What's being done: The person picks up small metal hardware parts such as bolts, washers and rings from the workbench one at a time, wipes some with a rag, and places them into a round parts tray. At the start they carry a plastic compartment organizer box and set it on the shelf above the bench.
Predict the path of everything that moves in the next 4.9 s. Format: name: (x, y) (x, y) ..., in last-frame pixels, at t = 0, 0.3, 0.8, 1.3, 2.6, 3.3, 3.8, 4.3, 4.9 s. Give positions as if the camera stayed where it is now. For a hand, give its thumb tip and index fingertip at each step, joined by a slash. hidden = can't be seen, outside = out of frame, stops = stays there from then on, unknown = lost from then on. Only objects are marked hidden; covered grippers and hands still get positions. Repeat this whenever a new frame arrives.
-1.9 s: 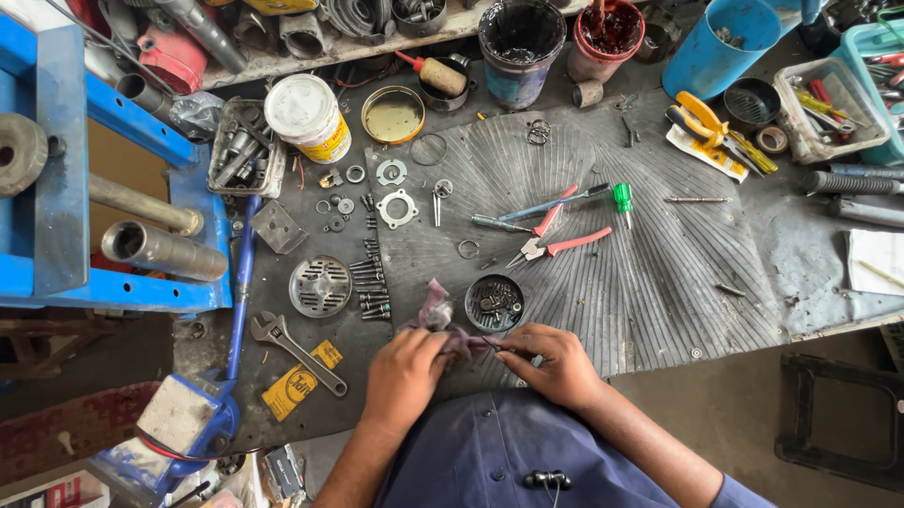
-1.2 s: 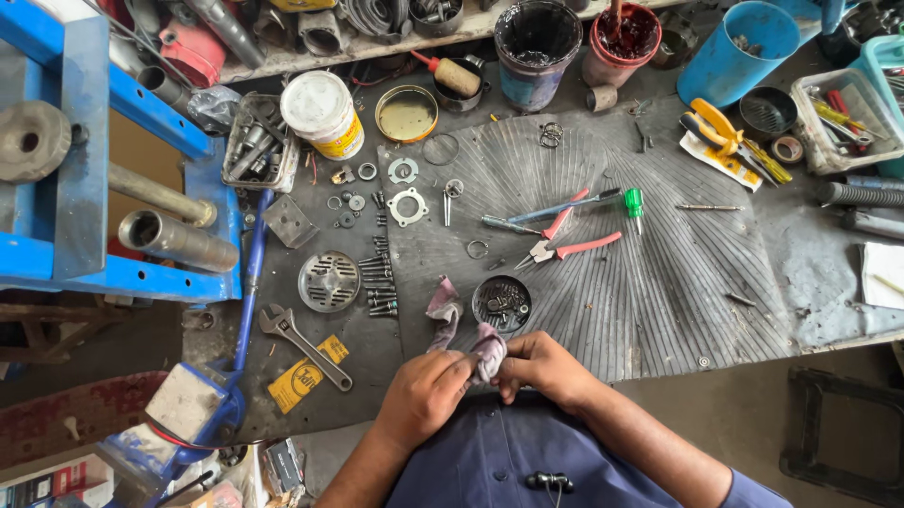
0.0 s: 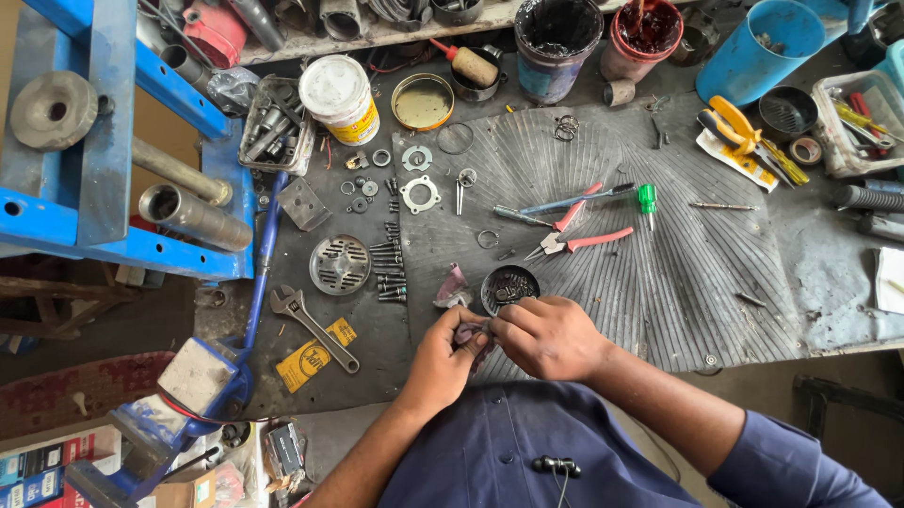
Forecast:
stained pink-purple rag: (460, 313) (457, 309) (458, 308) (452, 310) (464, 338) stops
left hand: (488, 333)/(487, 328) (469, 328)/(472, 317) (471, 325)/(468, 315) (458, 324)/(458, 314) (395, 323)/(396, 312) (340, 238)/(336, 229) (375, 224)/(374, 220) (365, 217)/(365, 206) (375, 196)/(376, 197)
right hand: (505, 343)/(499, 325) (484, 328)/(491, 335) (483, 319)/(485, 337) (482, 325)/(485, 348) (445, 368)/(430, 359) (460, 371)/(453, 359) (513, 344)/(504, 334) (503, 339)/(493, 330) (517, 331)/(507, 321)

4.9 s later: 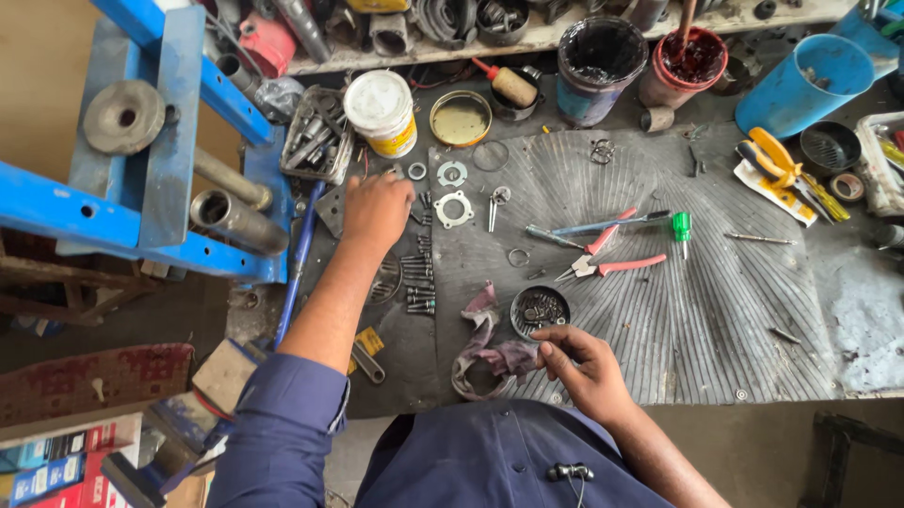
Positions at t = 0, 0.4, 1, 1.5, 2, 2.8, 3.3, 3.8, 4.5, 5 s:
stained pink-purple rag: (492, 351) (492, 351) (492, 351) (492, 351) (492, 351) (492, 351) (492, 351) (492, 351) (511, 361) (507, 358)
short dark bolt: (535, 274) (535, 274) (535, 274) (535, 274) (535, 274) (538, 276) (410, 196) (411, 190) hidden hidden
left hand: (408, 205)/(409, 206) (413, 213)/(410, 209) (410, 195)/(411, 194) (426, 221)/(427, 219) (496, 280)/(496, 273) (535, 281)/(538, 277) (413, 196)/(409, 191) (418, 190)/(416, 187) (505, 350)/(498, 324) (516, 390)/(513, 360)
right hand: (544, 349)/(534, 338) (546, 341)/(536, 332) (551, 340)/(540, 330) (587, 310)/(586, 294) (573, 318)/(576, 301) (582, 328)/(591, 305) (580, 319)/(585, 302) (584, 320)/(590, 303) (551, 326)/(545, 310) (555, 325)/(552, 311)

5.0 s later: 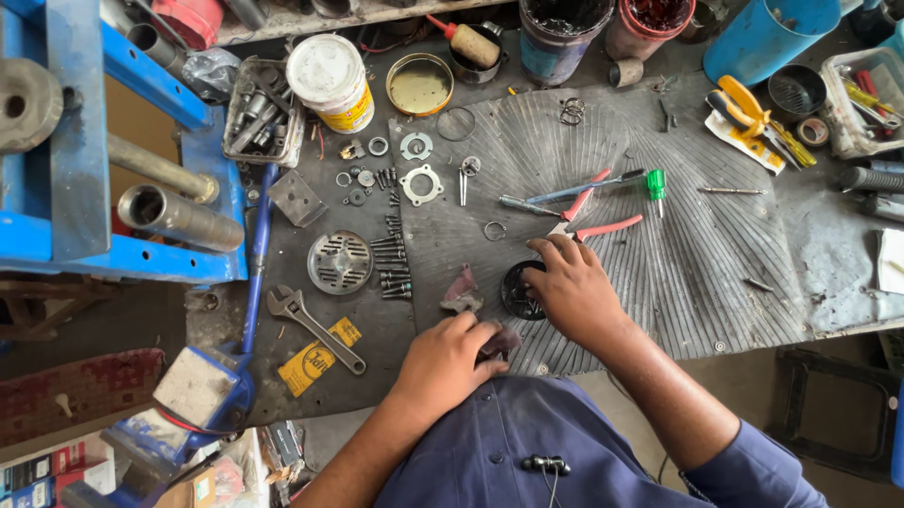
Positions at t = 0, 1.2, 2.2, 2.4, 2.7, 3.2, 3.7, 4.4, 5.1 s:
stained pink-purple rag: (487, 332) (454, 333) (444, 338) (449, 327) (450, 322) (460, 330) (460, 332) (473, 320) (471, 328)
round slotted metal plate: (340, 262) (340, 262) (340, 262) (340, 262) (340, 262) (341, 254) (322, 251) (293, 245) (293, 245)
left hand: (499, 362)/(494, 332) (461, 327)/(459, 324) (440, 356)/(443, 349) (429, 349)/(427, 344) (438, 347)/(433, 343) (330, 254)/(319, 242) (349, 275)/(341, 268) (481, 336)/(469, 319) (478, 355)/(465, 335)
right hand: (534, 292)/(530, 278) (471, 347)/(473, 322) (443, 373)/(441, 358) (448, 356)/(449, 348) (454, 356)/(458, 346) (475, 341)/(478, 335) (485, 338)/(484, 334) (493, 316)/(487, 327) (491, 323)/(487, 338)

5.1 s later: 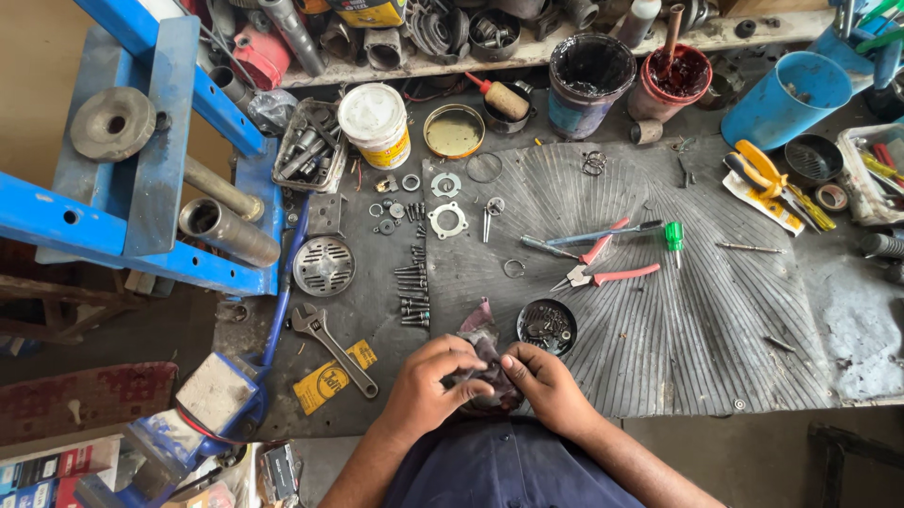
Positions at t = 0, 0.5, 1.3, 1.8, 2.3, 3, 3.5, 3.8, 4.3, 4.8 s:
left hand: (491, 387)/(479, 366) (449, 336)/(450, 330) (384, 247)/(380, 239) (439, 317)/(439, 306) (493, 398)/(487, 366) (507, 363)/(504, 349) (492, 355)/(492, 339) (497, 363)/(507, 352) (486, 349)/(486, 331) (495, 351)/(499, 332)
right hand: (505, 359)/(500, 374) (492, 378)/(489, 374) (562, 343)/(558, 327) (570, 327)/(573, 317) (560, 333)/(559, 322) (521, 373)/(516, 359) (513, 367)/(513, 352) (507, 386)/(512, 373) (508, 374)/(510, 357) (523, 354)/(522, 346)

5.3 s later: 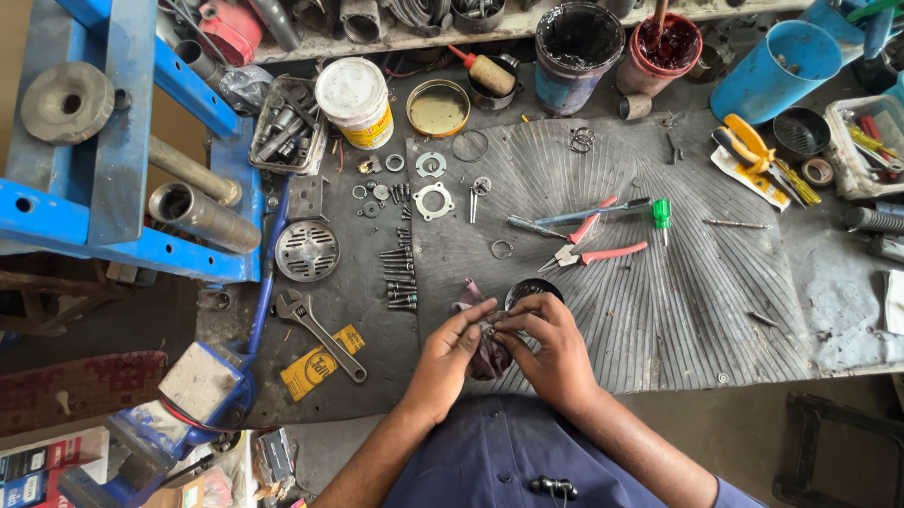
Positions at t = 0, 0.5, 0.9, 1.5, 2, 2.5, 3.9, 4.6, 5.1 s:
stained pink-purple rag: (486, 346) (474, 331) (471, 332) (474, 328) (474, 322) (481, 336) (477, 345) (486, 345) (489, 340)
small metal screw: (489, 327) hidden hidden hidden hidden (490, 328) (370, 232) stops
left hand: (478, 329)/(493, 311) (482, 334)/(484, 327) (465, 316)/(467, 306) (478, 331)/(481, 329) (487, 333)/(487, 317) (483, 333)/(482, 308) (358, 236)/(358, 225) (491, 355)/(487, 329) (495, 365)/(489, 320)
right hand: (501, 340)/(505, 324) (493, 349)/(492, 331) (493, 350)/(497, 334) (488, 353)/(492, 333) (491, 356)/(491, 339) (504, 341)/(504, 328) (506, 339)/(507, 324) (555, 318)/(558, 306) (527, 322)/(526, 304)

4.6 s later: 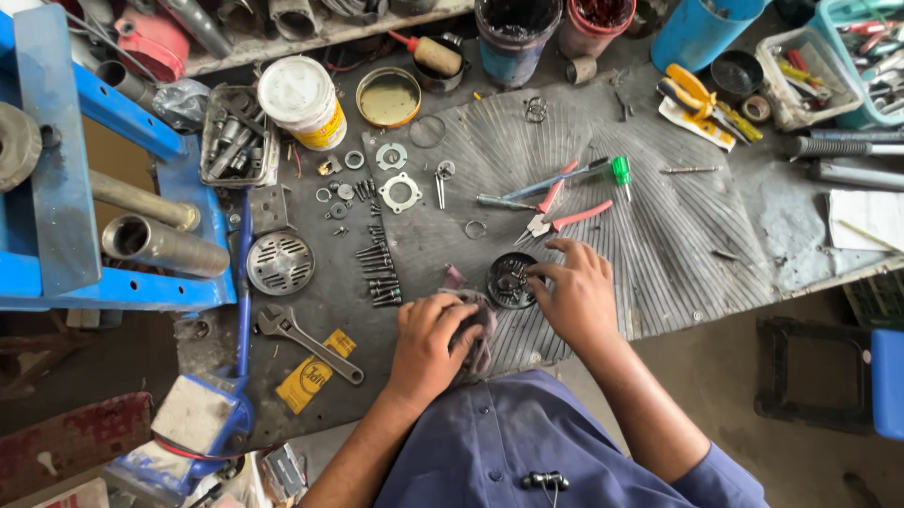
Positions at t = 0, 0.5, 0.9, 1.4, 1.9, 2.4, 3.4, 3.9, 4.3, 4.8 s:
stained pink-purple rag: (472, 322) (475, 317) (460, 324) (458, 323) (446, 320) (471, 318) (473, 327) (476, 321) (467, 330) (473, 328)
left hand: (478, 331)/(471, 306) (484, 339)/(471, 297) (438, 319)/(451, 291) (450, 308)/(432, 314) (417, 304)/(429, 314) (473, 308)/(470, 288) (470, 312)/(473, 307) (466, 310)/(470, 293) (453, 306)/(463, 304) (469, 318)/(470, 304)
right hand: (533, 285)/(535, 272) (507, 293)/(504, 277) (508, 295)/(511, 285) (528, 286)/(526, 273) (529, 286)/(521, 271) (497, 319)/(491, 301) (494, 316)/(487, 293) (489, 306)/(476, 289) (482, 321)/(466, 304) (486, 317)/(469, 302)

